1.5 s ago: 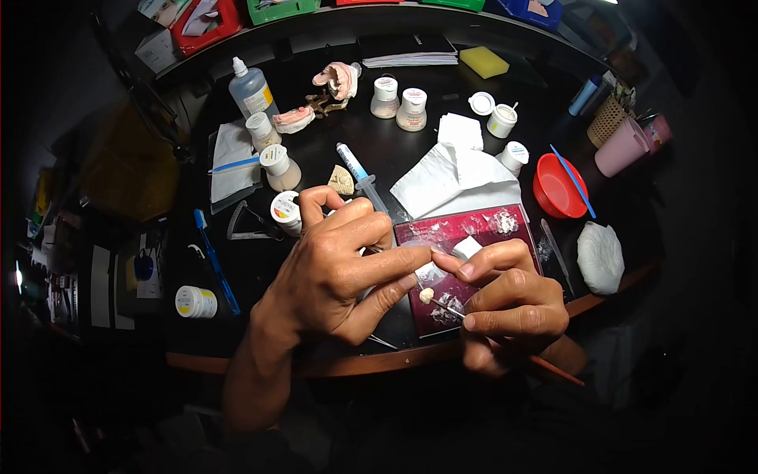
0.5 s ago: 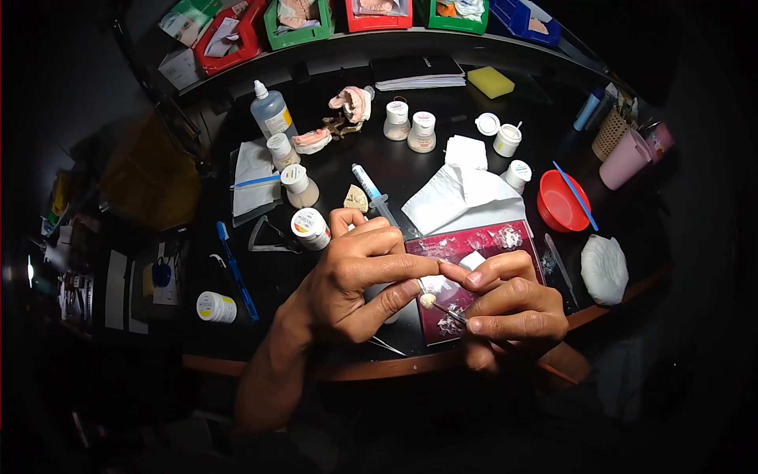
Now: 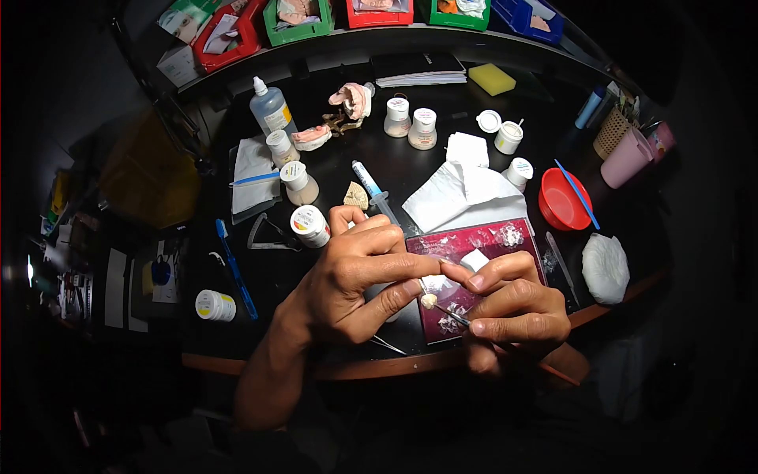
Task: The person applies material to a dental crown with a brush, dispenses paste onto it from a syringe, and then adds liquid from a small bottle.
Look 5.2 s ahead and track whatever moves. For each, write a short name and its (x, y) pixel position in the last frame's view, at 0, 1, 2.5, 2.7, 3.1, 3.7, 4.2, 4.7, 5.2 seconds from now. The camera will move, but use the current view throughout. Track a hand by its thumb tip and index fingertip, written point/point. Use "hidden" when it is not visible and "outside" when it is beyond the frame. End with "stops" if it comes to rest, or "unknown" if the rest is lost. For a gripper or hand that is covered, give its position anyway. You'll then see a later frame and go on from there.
thin brush with orange-brown handle: (505, 344) (504, 348) (505, 343) (528, 342) (578, 339) (571, 343) (573, 343) (573, 340) (522, 348)
ivory dental crown on a metal holder: (429, 301) (430, 303) (409, 271) (407, 272) (381, 245) (371, 250) (376, 252) (389, 254) (410, 273)
left hand: (415, 291)/(440, 271) (415, 292)/(440, 273) (415, 272)/(437, 259) (409, 269)/(432, 257) (392, 240)/(400, 222) (386, 246)/(392, 226) (393, 249)/(397, 226) (406, 251)/(412, 228) (411, 268)/(436, 253)
right hand: (456, 336)/(465, 326) (453, 352)/(464, 333) (452, 322)/(470, 311) (486, 316)/(503, 308) (544, 321)/(548, 319) (539, 321)/(543, 321) (540, 322)/(544, 321) (541, 322)/(546, 320) (470, 328)/(487, 315)

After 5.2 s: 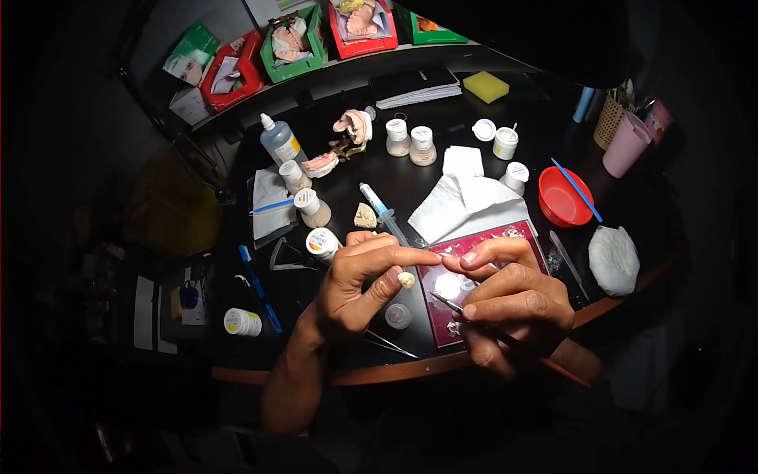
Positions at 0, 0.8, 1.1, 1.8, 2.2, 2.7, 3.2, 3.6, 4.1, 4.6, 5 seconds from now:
thin brush with orange-brown handle: (507, 340) (479, 343) (478, 343) (480, 339) (477, 336) (477, 336) (477, 337) (477, 338) (476, 336) stops
right hand: (460, 325)/(468, 311) (428, 334)/(436, 313) (428, 339)/(437, 315) (426, 340)/(438, 312) (426, 329)/(437, 309) (425, 331)/(437, 308) (425, 336)/(438, 309) (424, 334)/(437, 310) (424, 336)/(435, 310) (430, 320)/(437, 306) (428, 319)/(434, 305)

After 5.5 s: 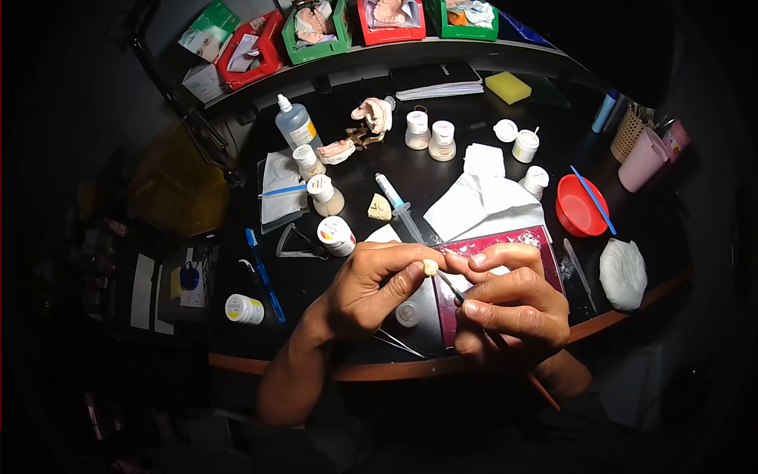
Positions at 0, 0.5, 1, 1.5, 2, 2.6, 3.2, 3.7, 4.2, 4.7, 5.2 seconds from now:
thin brush with orange-brown handle: (496, 339) (493, 342) (493, 343) (493, 340) (491, 342) (494, 343) (506, 347) (544, 331) (514, 366) (511, 365) (617, 212)
ivory dental crown on a metal holder: (430, 268) (427, 272) (426, 272) (427, 265) (426, 268) (427, 269) (431, 279) (415, 241) (427, 245) (428, 245) (410, 243)
left hand: (426, 266)/(453, 263) (428, 272)/(448, 264) (429, 271)/(449, 264) (428, 268)/(450, 264) (430, 274)/(449, 266) (432, 274)/(449, 265) (433, 275)/(447, 268) (410, 240)/(430, 238) (416, 245)/(432, 236) (413, 245)/(432, 238) (406, 238)/(426, 235)
right hand: (449, 319)/(461, 306) (444, 330)/(456, 313) (443, 334)/(454, 316) (447, 316)/(458, 307) (448, 324)/(455, 314) (450, 321)/(460, 310) (464, 321)/(477, 315) (517, 314)/(525, 313) (484, 345)/(491, 345) (483, 345)/(488, 344) (590, 206)/(596, 215)

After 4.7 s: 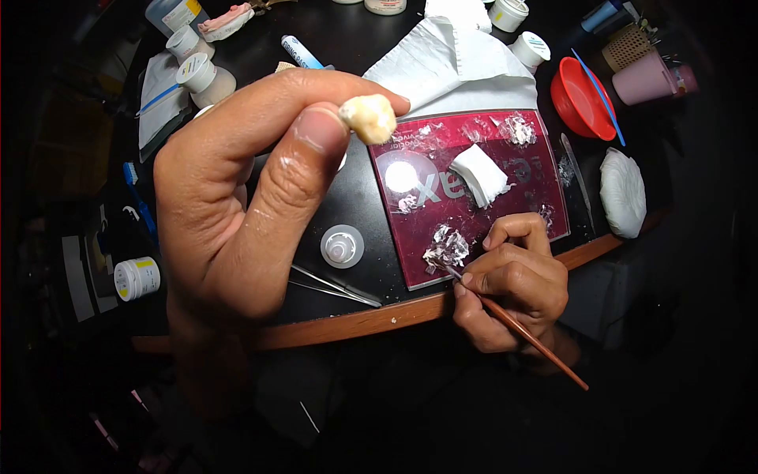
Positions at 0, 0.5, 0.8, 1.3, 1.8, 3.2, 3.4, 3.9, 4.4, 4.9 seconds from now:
thin brush with orange-brown handle: (514, 324) (638, 124) (680, 216) (563, 300) (550, 311) (511, 318) (512, 318) (510, 318) (515, 323) (607, 362)
ivory dental crown on a metal holder: (370, 118) (322, 118) (312, 126) (342, 93) (370, 89) (383, 95) (388, 95) (388, 95) (384, 114) (381, 181)
left hand: (326, 118)/(377, 105) (308, 105)/(362, 99) (310, 106)/(364, 101) (308, 101)/(360, 91) (309, 108)/(369, 97) (280, 99)/(327, 93) (276, 97)/(325, 94) (271, 99)/(327, 95) (329, 119)/(370, 109) (378, 169)/(416, 137)
right hand: (467, 286)/(478, 290) (605, 104)/(608, 117) (654, 177)/(652, 174) (532, 270)/(541, 260) (524, 283)/(534, 275) (467, 289)/(473, 284) (468, 289)/(471, 285) (466, 289)/(469, 285) (469, 292)/(473, 285) (524, 337)/(581, 337)

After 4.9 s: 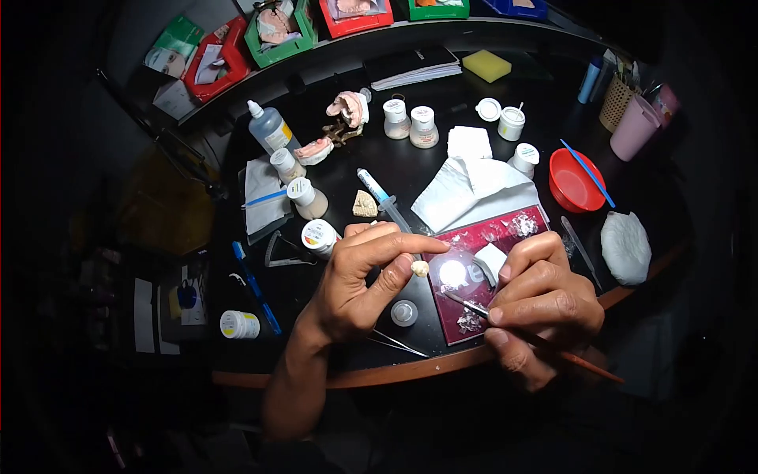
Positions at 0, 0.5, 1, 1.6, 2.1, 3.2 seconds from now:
thin brush with orange-brown handle: (533, 339) (519, 338) (509, 338) stops
left hand: (416, 263)/(436, 247) (414, 275)/(437, 259) stops
right hand: (484, 331)/(494, 316) (471, 324)/(472, 309) (461, 327)/(459, 316) (462, 328)/(458, 314) (464, 328)/(462, 317) (463, 323)/(465, 311)

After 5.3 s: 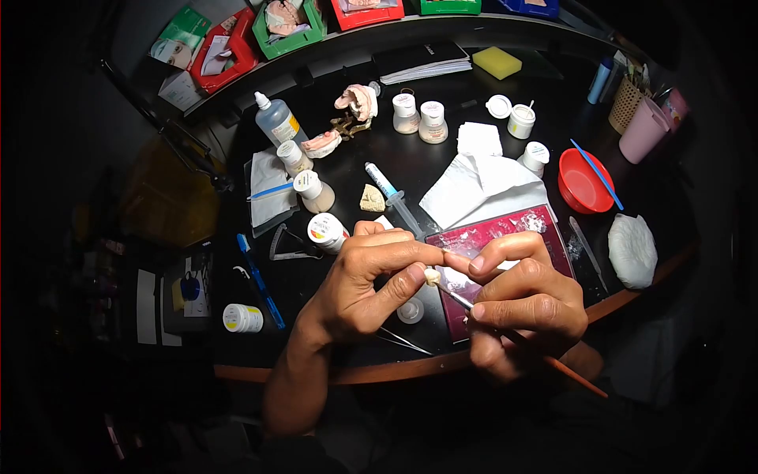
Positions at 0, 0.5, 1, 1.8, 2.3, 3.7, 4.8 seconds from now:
thin brush with orange-brown handle: (521, 340) (522, 342) (520, 343) (530, 341) (488, 360) (521, 351) (522, 351)
left hand: (428, 277)/(444, 261) (429, 277)/(444, 261) (429, 276)/(443, 259) (425, 272)/(446, 255) (425, 265)/(446, 240) (424, 271)/(437, 262) (423, 272)/(437, 263)
right hand: (466, 321)/(475, 313) (469, 321)/(475, 315) (468, 321)/(474, 314) (473, 320)/(488, 315) (443, 337)/(442, 336) (468, 320)/(489, 321) (469, 320)/(488, 323)

